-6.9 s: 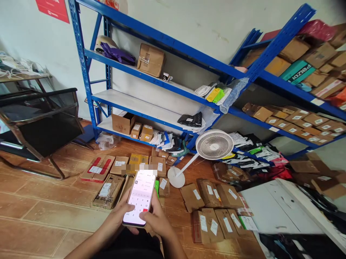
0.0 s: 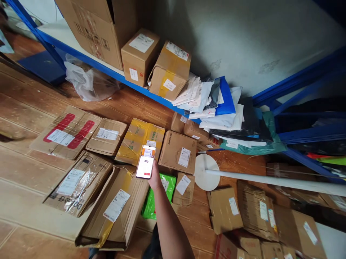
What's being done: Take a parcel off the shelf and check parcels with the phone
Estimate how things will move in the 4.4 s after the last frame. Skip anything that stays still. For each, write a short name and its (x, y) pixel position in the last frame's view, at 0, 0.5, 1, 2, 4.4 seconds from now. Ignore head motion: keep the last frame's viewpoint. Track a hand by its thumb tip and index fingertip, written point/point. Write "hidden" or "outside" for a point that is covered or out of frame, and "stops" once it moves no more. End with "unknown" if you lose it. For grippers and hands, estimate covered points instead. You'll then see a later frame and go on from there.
smartphone: (145, 162) (145, 161) (144, 161) (145, 164) (145, 169)
right hand: (155, 160)/(147, 156) (145, 166)/(148, 157) (139, 173)/(147, 157) (143, 174)/(148, 158) (148, 171)/(149, 162)

